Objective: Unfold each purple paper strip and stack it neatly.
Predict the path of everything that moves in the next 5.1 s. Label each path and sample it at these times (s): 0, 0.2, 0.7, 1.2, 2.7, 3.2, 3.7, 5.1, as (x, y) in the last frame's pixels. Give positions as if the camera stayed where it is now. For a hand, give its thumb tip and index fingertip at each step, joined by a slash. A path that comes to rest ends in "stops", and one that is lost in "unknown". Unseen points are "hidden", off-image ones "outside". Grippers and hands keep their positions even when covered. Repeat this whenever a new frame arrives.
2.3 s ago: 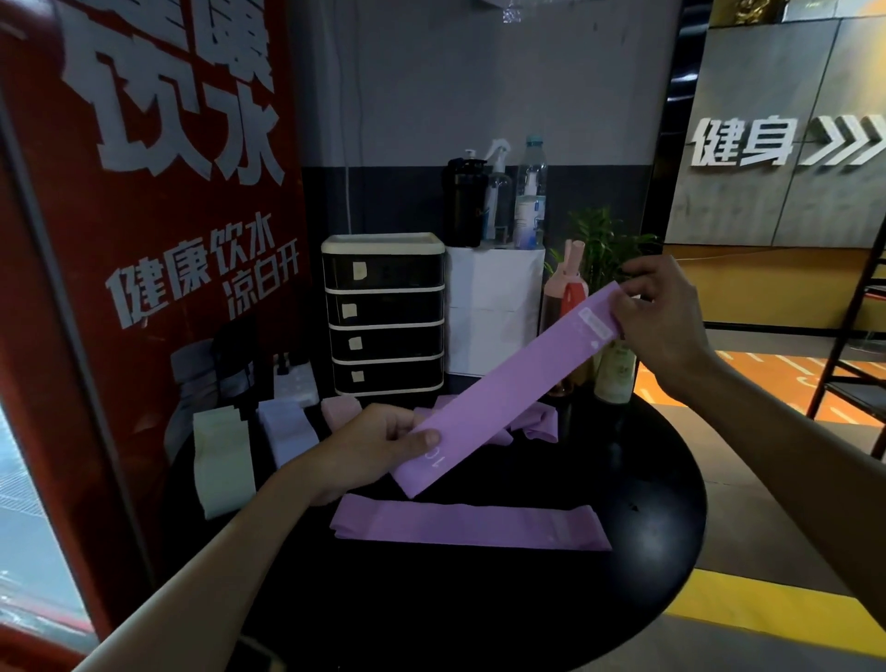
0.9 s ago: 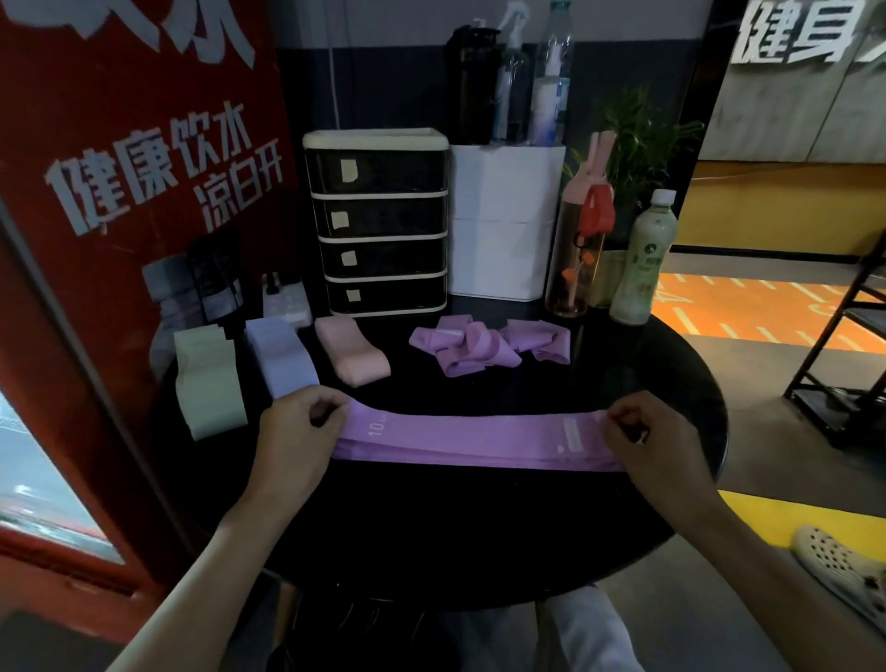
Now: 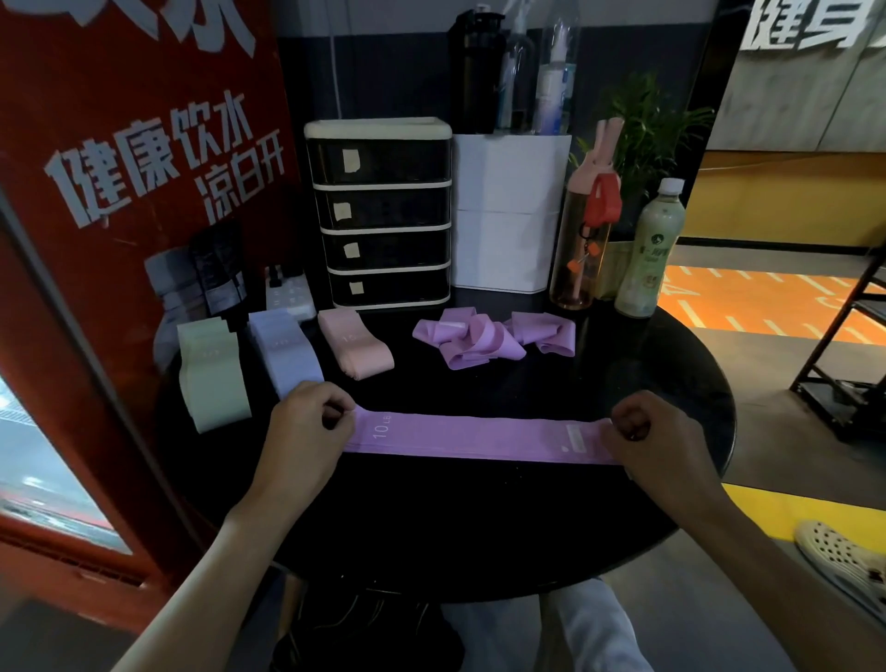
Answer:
purple strip: (486, 335) (486, 335) (486, 335) (484, 333) (459, 298) (471, 289) (480, 285) (486, 274)
left hand: (344, 418)/(352, 417) (344, 418)/(353, 413) (357, 410)/(367, 405) (454, 422)/(453, 425) (456, 211)/(464, 234) (480, 213)/(465, 203) (477, 211)/(480, 211) (473, 205)/(477, 188)
right hand: (601, 428)/(609, 423) (599, 430)/(608, 417) (599, 432)/(604, 423) (523, 346)/(520, 360) (462, 209)/(457, 208) (485, 188)/(476, 194) (493, 178)/(482, 193) (520, 191)/(516, 153)

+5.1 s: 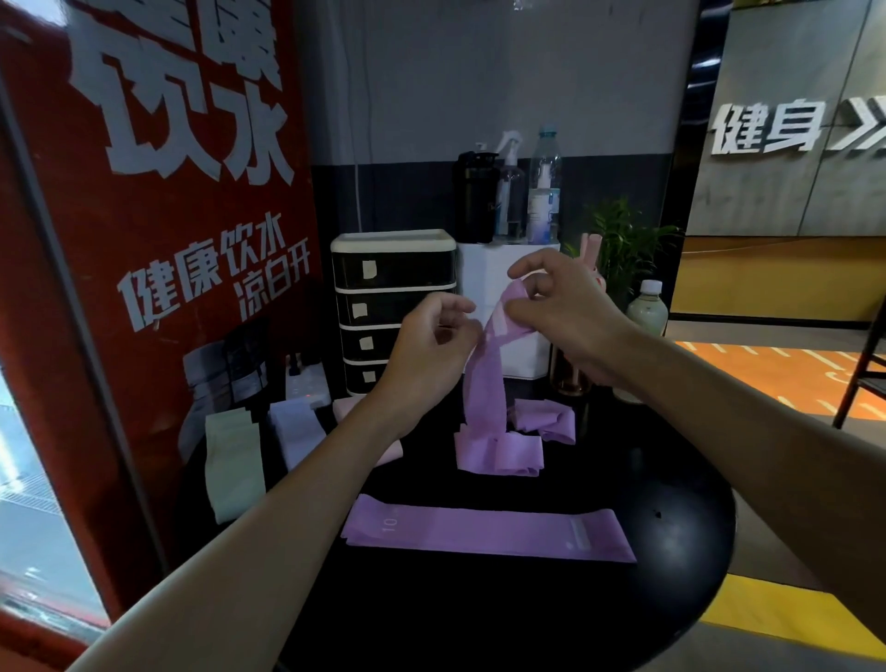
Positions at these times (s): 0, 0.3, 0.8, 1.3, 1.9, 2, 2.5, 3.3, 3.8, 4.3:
purple strip: (485, 377) (493, 371) (508, 411) (496, 415) (502, 435) (505, 435) (483, 502) (486, 529) stops
left hand: (472, 321)/(476, 306) (499, 316)/(512, 312) (501, 343)/(508, 347) (501, 399)/(510, 393) (464, 473)/(466, 482) (447, 482)/(453, 479) (369, 480)/(366, 465) (367, 490)/(364, 476) (365, 500)/(364, 493) (361, 508)/(366, 497)
right hand: (511, 309)/(507, 280) (517, 293)/(514, 248) (515, 275)/(516, 267) (508, 278)/(510, 252) (569, 303)/(573, 281) (586, 316)/(594, 294) (599, 462)/(611, 440) (597, 505)/(621, 470) (597, 513)/(613, 483) (601, 511)/(605, 491)

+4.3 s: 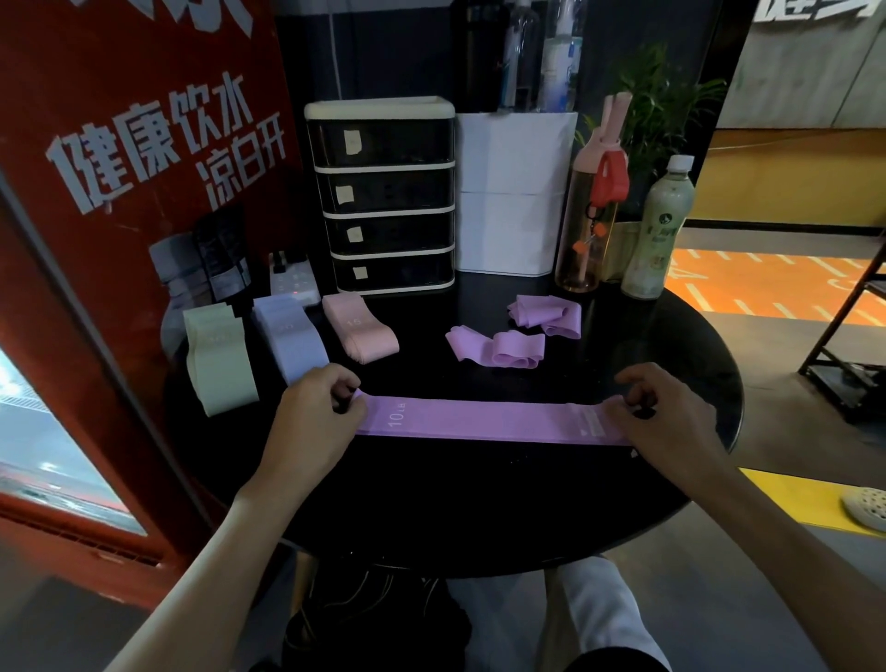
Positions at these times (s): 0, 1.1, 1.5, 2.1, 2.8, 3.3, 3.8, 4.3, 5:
purple strip: (496, 348) (488, 350) (494, 352) (501, 354) (517, 316) (510, 318) (503, 346) (511, 325) (501, 267)
left hand: (357, 400)/(361, 389) (483, 402)/(475, 403) (483, 403)/(475, 403) (481, 402)/(474, 400) (484, 404)/(476, 408) (481, 403)/(474, 408) (476, 404)/(472, 408) (469, 400)/(472, 400) (507, 202)/(513, 208)
right hand: (606, 399)/(612, 381) (501, 336)/(490, 329) (522, 346)/(508, 349) (526, 349)/(512, 332) (542, 278)/(533, 275) (543, 279)/(534, 293) (518, 365)/(518, 358) (537, 269)/(525, 279) (529, 175)/(517, 180)

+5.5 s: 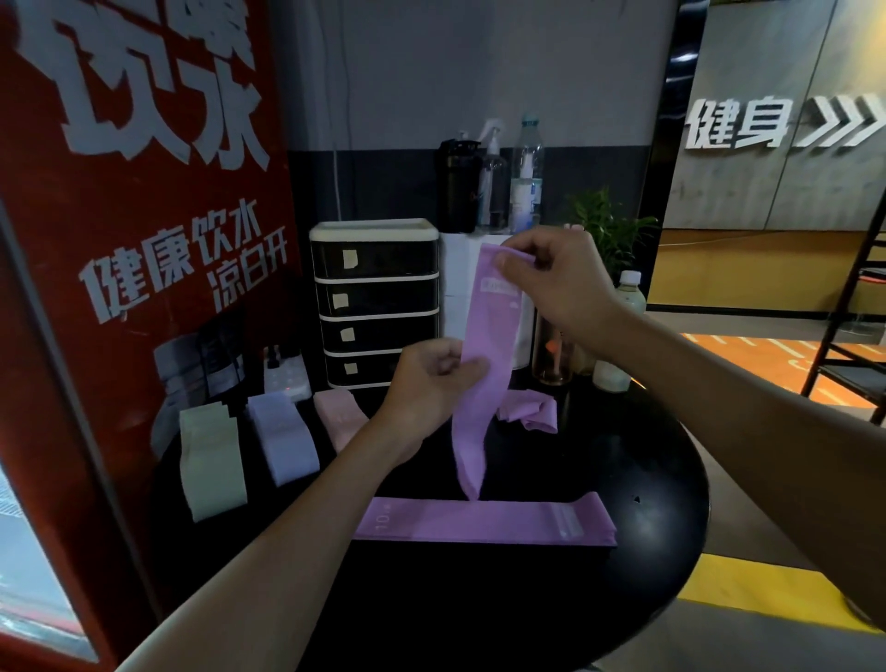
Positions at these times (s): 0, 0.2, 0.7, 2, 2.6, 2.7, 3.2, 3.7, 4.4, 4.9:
purple strip: (486, 369) (489, 362) (478, 394) (465, 517) (467, 523) (468, 524) (472, 524) (480, 517) stops
purple strip: (529, 409) (529, 409) (529, 409) (529, 409) (529, 409) (529, 409) (529, 409) (529, 409) (511, 398) (494, 427)
left hand: (481, 362)/(485, 365) (478, 392)/(485, 397) (418, 452)/(418, 473) (343, 494)/(335, 505) (343, 506)/(339, 514) (343, 506)/(339, 515) (444, 498)/(444, 498) (484, 516)/(477, 521) stops
right hand: (500, 258)/(496, 266) (519, 234)/(512, 242) (565, 275)/(557, 278) (590, 497)/(585, 491) (589, 508)/(583, 504) (587, 512)/(583, 507) (583, 516)/(581, 512) (551, 450)/(549, 455) (519, 377)/(512, 384) (503, 393)/(496, 398)

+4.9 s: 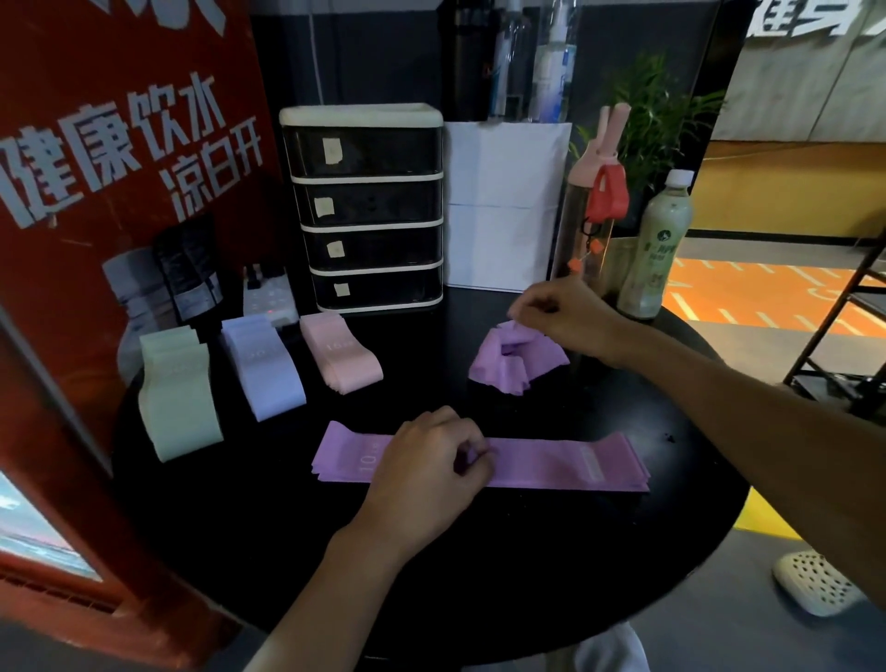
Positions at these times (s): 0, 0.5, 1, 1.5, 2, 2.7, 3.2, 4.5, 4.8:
purple strip: (509, 358) (489, 377) (493, 377) (486, 389) (504, 359) (475, 336) (473, 296) (469, 426) (469, 453)
purple strip: (545, 355) (511, 339) stops
left hand: (497, 452)/(488, 458) (495, 451)/(484, 460) (496, 450)/(486, 459) (460, 406)/(448, 367) (453, 291)/(465, 288) (450, 238)/(477, 219) (426, 175)/(434, 157) (307, 388)/(298, 387) (316, 425)/(311, 418)
right hand: (520, 317)/(511, 324) (504, 368)/(488, 356) (508, 374)/(515, 377) (495, 384)/(500, 390) (507, 356)/(506, 348) (484, 297)/(477, 265) (475, 329)/(474, 320) (595, 417)/(613, 377) (601, 433)/(623, 396)

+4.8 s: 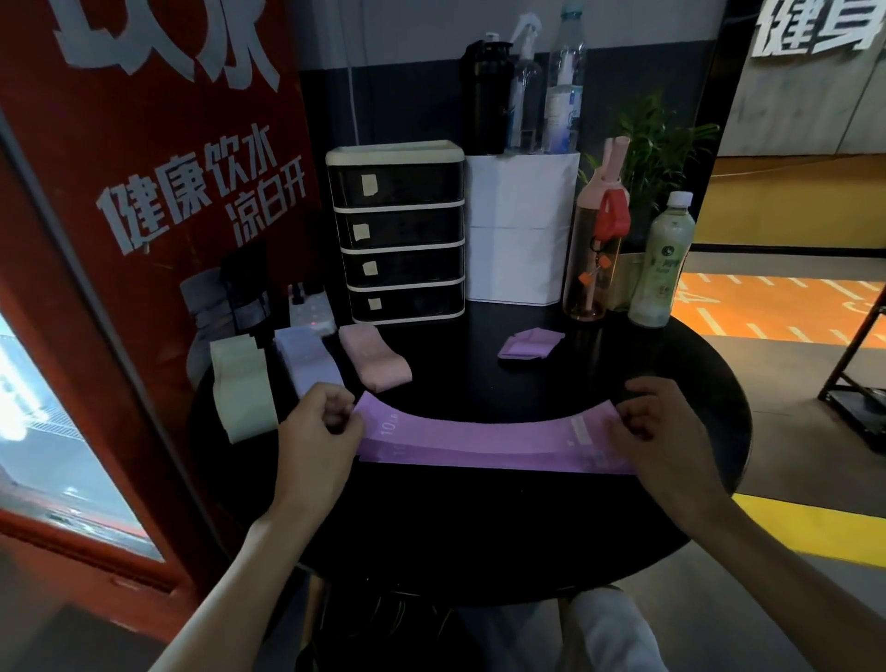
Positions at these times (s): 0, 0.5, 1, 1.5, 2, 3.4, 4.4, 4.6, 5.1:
purple strip: (532, 344) (532, 344) (532, 344) (532, 344) (529, 344) (494, 357) (484, 322) (478, 318) (492, 312)
left hand: (357, 414)/(355, 406) (363, 424)/(363, 412) (367, 433)/(368, 430) (490, 445)/(490, 444) (487, 445)/(486, 449) (484, 281)/(511, 284) (458, 222)/(461, 205) (458, 209)/(463, 200) (463, 186)/(469, 197)
right hand: (604, 423)/(623, 390) (611, 427)/(631, 391) (616, 443)/(617, 412) (584, 393)/(582, 387) (543, 337)/(550, 324) (498, 293)/(507, 253) (500, 211)/(493, 231) (498, 218)/(496, 190) (508, 191)/(498, 199)

